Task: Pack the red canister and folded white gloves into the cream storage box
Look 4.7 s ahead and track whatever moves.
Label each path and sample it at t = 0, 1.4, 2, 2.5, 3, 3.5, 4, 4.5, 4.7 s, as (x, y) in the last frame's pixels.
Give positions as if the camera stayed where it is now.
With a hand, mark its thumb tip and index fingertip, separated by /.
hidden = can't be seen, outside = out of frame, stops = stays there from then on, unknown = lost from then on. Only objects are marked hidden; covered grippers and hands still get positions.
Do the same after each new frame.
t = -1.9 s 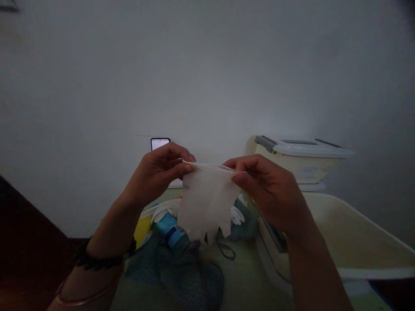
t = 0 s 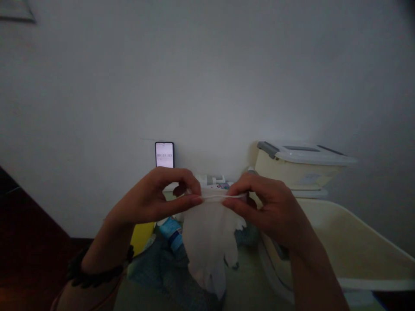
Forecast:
white latex glove: (209, 238) (209, 228) (207, 217) (210, 216) (209, 212) (211, 218) (214, 225) (211, 222) (212, 227)
left hand: (199, 201)/(197, 200) (196, 185)/(188, 184) (199, 176)/(185, 171) (203, 169)/(198, 166) (201, 167)/(194, 160) (217, 182)/(211, 167) (223, 188)/(221, 176) (218, 182)/(216, 174) (220, 190)/(222, 177)
right hand: (223, 205)/(228, 199) (230, 186)/(227, 185) (238, 180)/(234, 163) (239, 171)/(237, 165) (237, 173)/(238, 161) (226, 181)/(233, 169) (226, 184)/(233, 173) stops

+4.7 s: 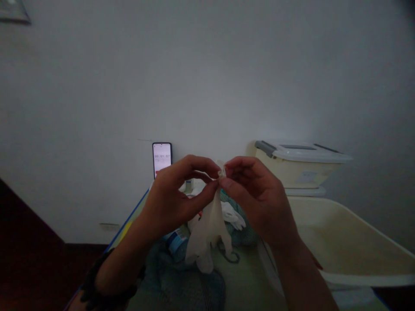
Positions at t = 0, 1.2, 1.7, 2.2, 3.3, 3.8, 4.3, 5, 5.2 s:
white latex glove: (209, 225) (217, 214) (209, 215) (212, 214) (217, 221) (232, 206) (241, 196) (247, 187) (244, 190)
left hand: (218, 188)/(219, 174) (224, 189)/(214, 179) (216, 181)/(209, 169) (212, 171)/(212, 172) (232, 215)/(231, 202) (230, 242)/(239, 207) (207, 233)/(217, 222) (208, 208)/(211, 212) (205, 220)/(211, 218)
right hand: (223, 181)/(228, 169) (232, 172)/(240, 164) (218, 181)/(229, 167) (224, 176)/(230, 170) (233, 171)/(238, 169) (272, 152)/(276, 155) (295, 147)/(300, 151) (302, 144)/(310, 148) (294, 146)/(300, 150)

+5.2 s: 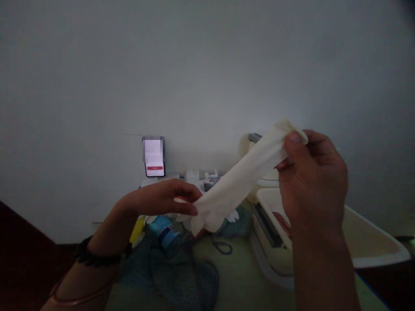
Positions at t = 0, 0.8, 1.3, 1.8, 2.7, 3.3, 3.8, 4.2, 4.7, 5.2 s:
white latex glove: (237, 181) (215, 205) (214, 210) (208, 211) (197, 199) (204, 204) (202, 203) (216, 200) (226, 189) (229, 187)
left hand: (198, 214)/(205, 211) (225, 216)/(227, 206) (219, 199)/(226, 188) (207, 168)/(206, 170) (197, 164)/(204, 159) (200, 173)/(200, 167) (205, 174)/(199, 166) (217, 191)/(212, 188) (213, 193)/(213, 192) (221, 200)/(215, 200)
right hand: (289, 135)/(295, 139) (223, 165)/(227, 163) (218, 168)/(223, 166) (213, 179)/(208, 163) (217, 173)/(217, 167) (215, 172)/(213, 167) (218, 172)/(223, 170) (238, 157)/(247, 156) (249, 148)/(258, 150) (253, 146)/(261, 149)

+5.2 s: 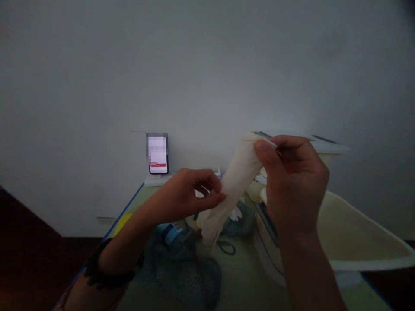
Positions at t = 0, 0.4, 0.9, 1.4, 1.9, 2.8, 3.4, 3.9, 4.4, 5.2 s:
white latex glove: (232, 185) (233, 187) (240, 183) (234, 185) (237, 188) (236, 187) (225, 191) (208, 186) (197, 179) (192, 177)
left hand: (224, 198)/(217, 198) (223, 191)/(214, 201) (224, 196)/(217, 199) (213, 197)/(216, 192) (221, 220)/(226, 199) (213, 227)/(226, 201) (225, 218)/(220, 220) (212, 182)/(217, 189) (194, 161)/(206, 156) (189, 161)/(197, 163)
right hand: (258, 144)/(267, 146) (271, 140)/(280, 143) (275, 138)/(283, 142) (270, 144)/(277, 145) (266, 142)/(273, 145) (267, 141)/(275, 145) (244, 154)/(253, 153) (231, 174)/(237, 161) (223, 196)/(216, 199) (220, 200)/(212, 204)

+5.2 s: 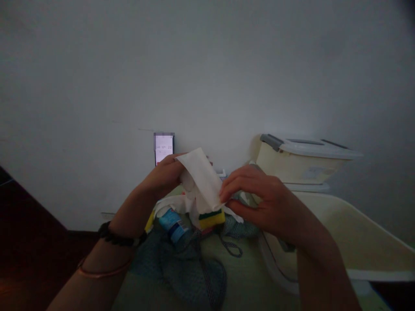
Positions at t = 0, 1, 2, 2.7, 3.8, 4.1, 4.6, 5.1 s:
white latex glove: (202, 177) (199, 170) (205, 187) (215, 193) (210, 193) (208, 189) (208, 189) (208, 184)
left hand: (198, 162)/(206, 163) (205, 160)/(208, 154) (208, 171)/(213, 165) (207, 172)/(213, 177) (211, 171)/(210, 169) (210, 170)/(208, 168) (211, 171)/(210, 161) (210, 170)/(209, 169)
right hand: (230, 201)/(223, 205) (215, 199)/(210, 202) (220, 172)/(222, 172) (226, 171)/(230, 175) (220, 171)/(226, 174) (212, 183)/(216, 177) (213, 183)/(218, 179) (211, 192)/(208, 179)

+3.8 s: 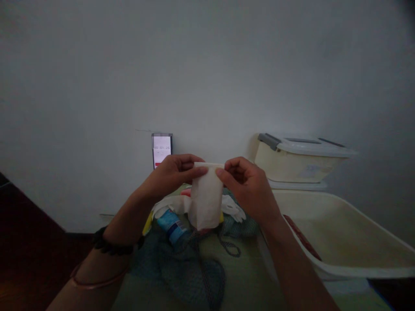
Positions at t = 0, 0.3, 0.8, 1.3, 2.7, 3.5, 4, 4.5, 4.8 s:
white latex glove: (207, 194) (205, 189) (205, 189) (205, 184) (205, 178) (214, 186) (218, 186) (216, 183) (212, 187)
left hand: (208, 171)/(207, 169) (206, 170)/(205, 168) (208, 171)/(207, 161) (207, 170)/(206, 169) (207, 164)/(204, 162) (208, 177)/(209, 166) (210, 180)/(201, 164) (211, 169)/(209, 170) (212, 169)/(206, 170)
right hand: (216, 171)/(223, 174) (209, 183)/(213, 177) (210, 183)/(215, 179) (208, 192)/(206, 179) (221, 169)/(218, 163) (220, 169)/(223, 170) (219, 168)/(224, 176) (219, 167)/(224, 175) (218, 168)/(221, 171)

